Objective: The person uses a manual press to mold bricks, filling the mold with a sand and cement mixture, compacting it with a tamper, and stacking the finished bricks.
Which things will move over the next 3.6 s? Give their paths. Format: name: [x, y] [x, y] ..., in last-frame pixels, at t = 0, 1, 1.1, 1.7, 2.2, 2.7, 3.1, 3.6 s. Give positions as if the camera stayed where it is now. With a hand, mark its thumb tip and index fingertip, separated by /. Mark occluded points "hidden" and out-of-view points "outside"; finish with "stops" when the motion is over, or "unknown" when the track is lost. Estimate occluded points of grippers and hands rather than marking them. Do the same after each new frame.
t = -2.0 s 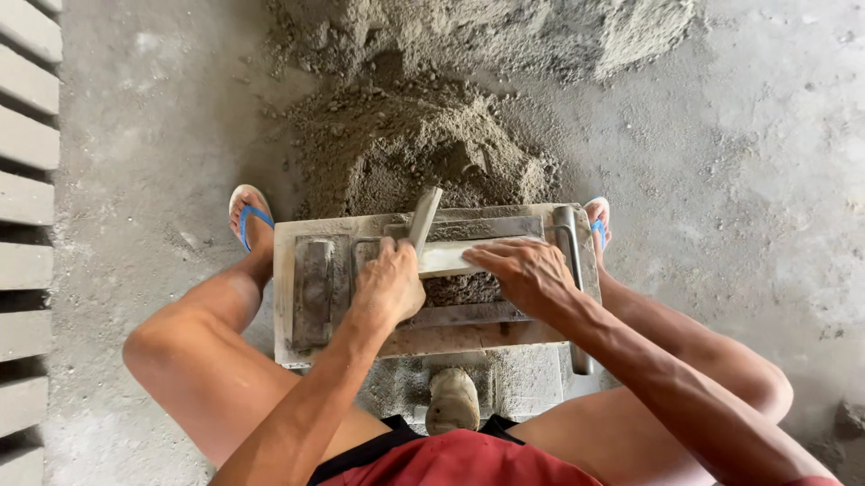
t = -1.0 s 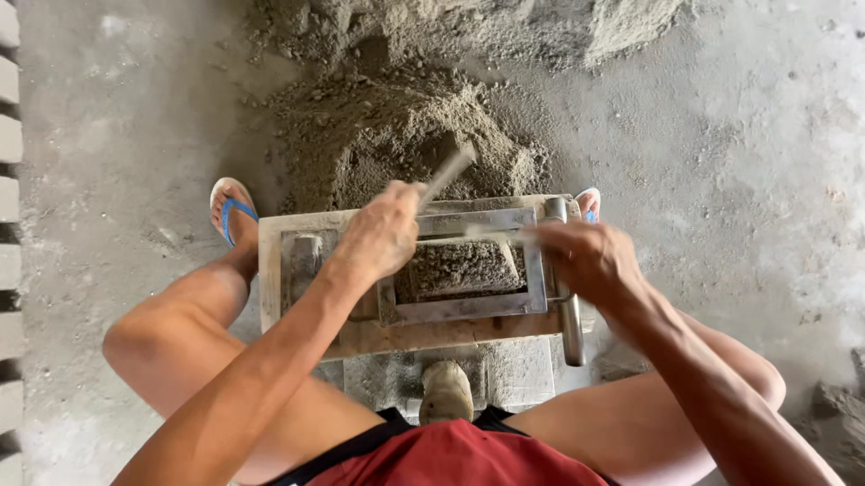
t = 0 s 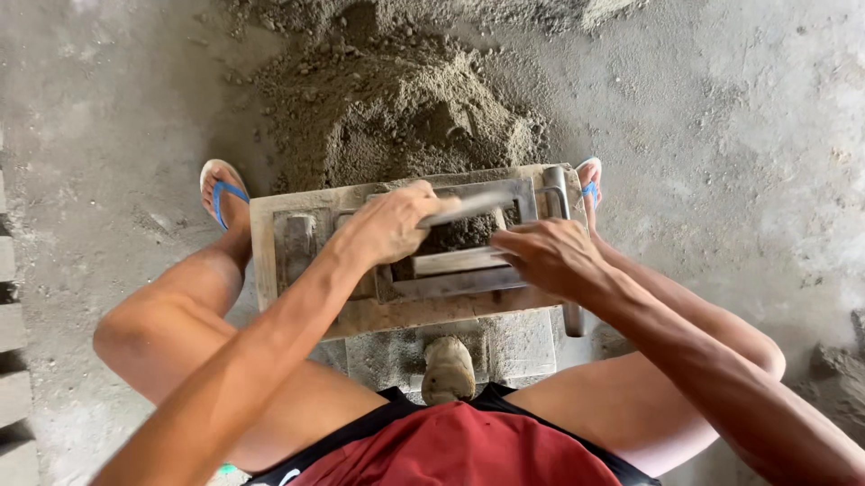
metal channel scoop: [466, 207] [388, 136] stops
metal channel scoop: [462, 261] [438, 122] stops
wooden press block with handle: hidden hidden hidden hidden [237, 409] [156, 416] [233, 278] [488, 223]
left hand: [424, 236]/[462, 211] [339, 160]/[340, 172] [336, 201]/[342, 213] [210, 245]/[228, 250] [241, 397]/[221, 383] [175, 419]/[170, 410] [293, 265]/[257, 215] [535, 248]/[505, 214]
right hand: [515, 257]/[494, 252] [551, 136]/[560, 153] [575, 182]/[570, 193] [442, 210]/[448, 212] [142, 412]/[135, 398] [59, 365]/[111, 376] [536, 217]/[545, 201] [571, 294]/[601, 262]

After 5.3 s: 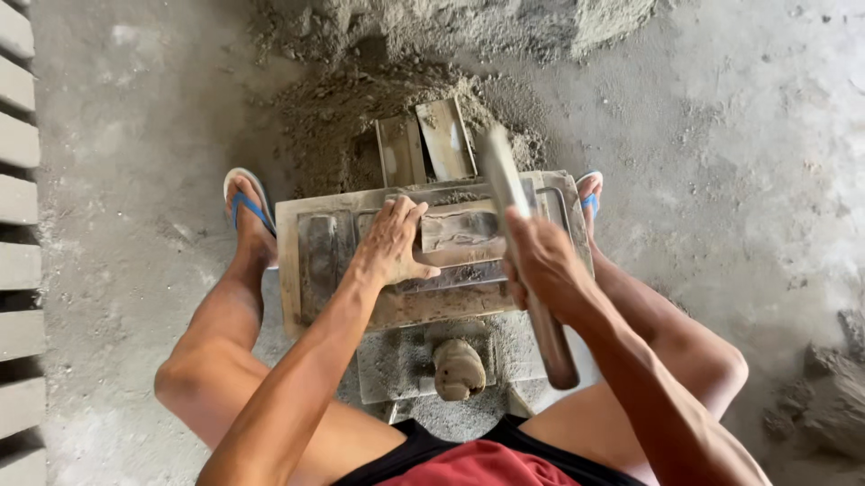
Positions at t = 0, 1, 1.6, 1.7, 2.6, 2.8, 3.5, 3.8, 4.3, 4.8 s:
steel tamping rod: [527, 257] [531, 226] [561, 242] stops
wooden press block with handle: [446, 235] [452, 237] [473, 234] [473, 235] [162, 377] [225, 430] [286, 394] [309, 380] stops
flat metal scraper plate: hidden hidden hidden hidden hidden hidden hidden hidden [765, 373] [712, 419]
left hand: [432, 285]/[424, 217] [435, 289]/[426, 218] [504, 268]/[481, 223] [506, 268]/[483, 225] [182, 398]/[140, 372] [205, 429]/[194, 437] [490, 224]/[482, 187] [438, 272]/[426, 234] [725, 247]/[715, 210] [823, 404]/[779, 385]
right hand: [515, 213]/[503, 252] [528, 268]/[537, 246] [584, 252]/[580, 263] [578, 266]/[577, 255] [170, 387]/[133, 356] [223, 420]/[197, 404] [520, 230]/[536, 203] [444, 248]/[448, 205] [808, 318]/[827, 311] [706, 425]/[708, 432]

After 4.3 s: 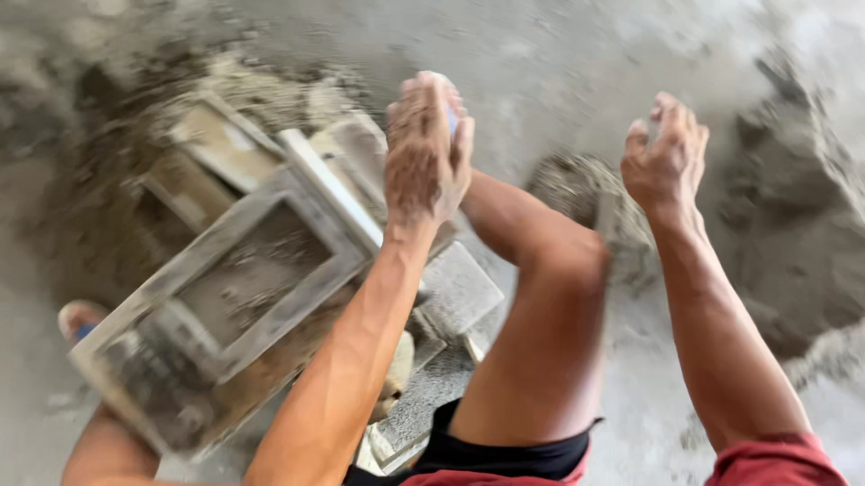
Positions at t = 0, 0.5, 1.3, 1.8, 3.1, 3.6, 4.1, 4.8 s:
flat metal scraper plate: [619, 223] [644, 252] [659, 217] [531, 155] [224, 317] [258, 252] [217, 241] [204, 297]
left hand: [466, 136]/[432, 95] [705, 206]/[665, 202] [757, 131]/[713, 129] [295, 204]/[284, 171] [124, 350]/[107, 318] [124, 345]/[107, 311] [122, 343]/[108, 308] [36, 451]/[32, 401]
right hand: [630, 134]/[647, 112] [633, 269]/[641, 272] [642, 230]/[651, 231] [521, 204]/[537, 189] [223, 321]/[242, 258] [273, 245]/[283, 191] [222, 238]/[234, 221] [224, 313]/[248, 297]

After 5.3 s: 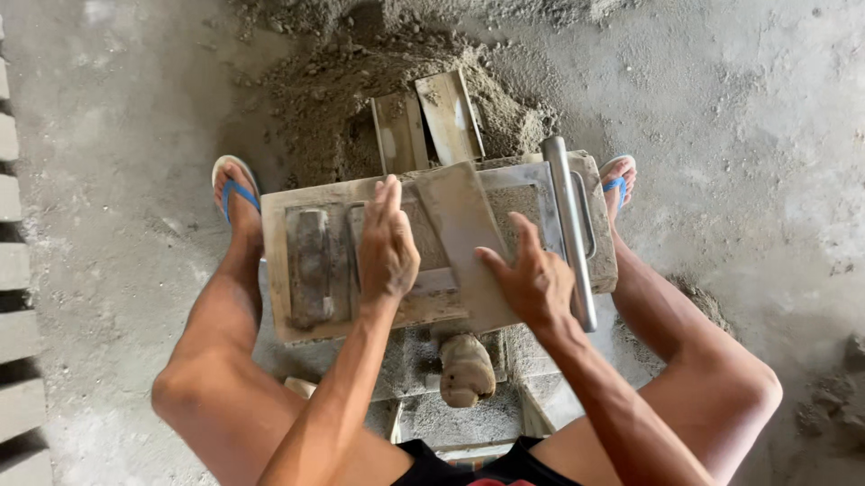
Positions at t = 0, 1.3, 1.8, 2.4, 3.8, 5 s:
flat metal scraper plate: [472, 246] [518, 223] [575, 160] [558, 214] [708, 232] [784, 369]
left hand: [397, 224]/[397, 191] [420, 225]/[418, 192] [423, 222]/[423, 189] [418, 225]/[418, 192] [642, 212]/[648, 197] [608, 116]/[608, 112]
right hand: [478, 264]/[511, 229] [527, 243]/[548, 244] [581, 179]/[599, 185] [557, 233]/[581, 242] [729, 275]/[769, 241] [589, 184]/[576, 157]

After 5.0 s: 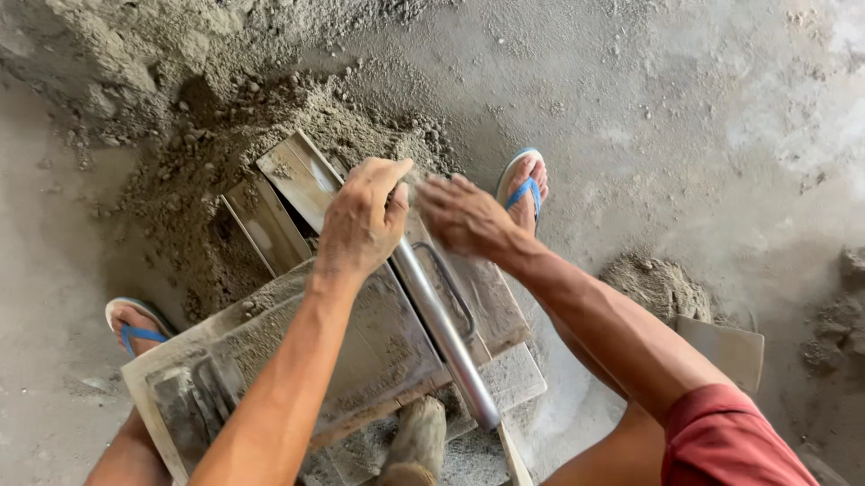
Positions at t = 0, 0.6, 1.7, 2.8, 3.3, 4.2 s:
steel tamping rod: [441, 324] [441, 324] [441, 324] [434, 327] [452, 385] outside
dark mold lid with raised grip: [189, 412] [189, 412] [196, 420] [333, 341] [331, 346] [312, 372]
left hand: [402, 194]/[410, 178] [379, 182]/[387, 180] [175, 428]/[142, 468] [356, 394]/[319, 359] [362, 391]/[327, 333] [297, 465]/[243, 388]
right hand: [443, 243]/[419, 217] [434, 216]/[410, 189] [186, 435]/[152, 419] [461, 343]/[464, 330] [479, 389]/[481, 352] outside

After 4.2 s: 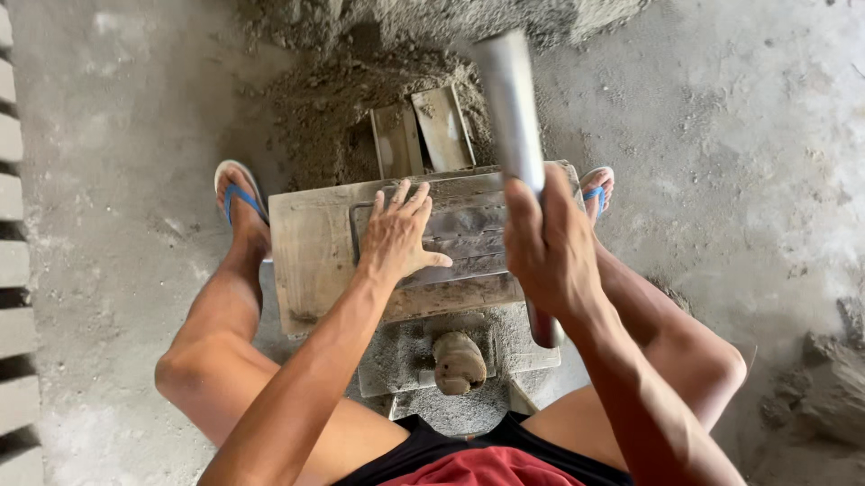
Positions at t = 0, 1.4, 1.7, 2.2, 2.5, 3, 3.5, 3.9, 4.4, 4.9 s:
metal brick mold with handles: [459, 232] [459, 232] [459, 232] [459, 232] [459, 232] [459, 232] [459, 232] [466, 224] [457, 172] [483, 367]
steel tamping rod: [524, 189] [503, 241] [494, 242] [499, 238] [485, 255] [581, 249] [568, 235] [566, 225] stops
dark mold lid with raised grip: [459, 229] [461, 227] [469, 217] [464, 224] [461, 224] [467, 222] [467, 222] [468, 222] [458, 169] [480, 374]
left hand: [452, 275]/[430, 209] [452, 270]/[430, 209] [456, 269]/[433, 207] [451, 267]/[431, 206] [448, 269]/[431, 207] [411, 214]/[381, 191] [368, 200]/[365, 206] [371, 208]/[363, 222] [361, 160]/[356, 180] [391, 307]/[380, 319]
right hand: [509, 202]/[509, 206] [500, 239]/[494, 263] [489, 240]/[488, 269] [491, 227]/[490, 260] [481, 233]/[479, 268] [584, 221]/[565, 254] [593, 262]/[599, 273] [558, 188]/[550, 193] [538, 124]/[532, 131] [590, 332]/[580, 339]

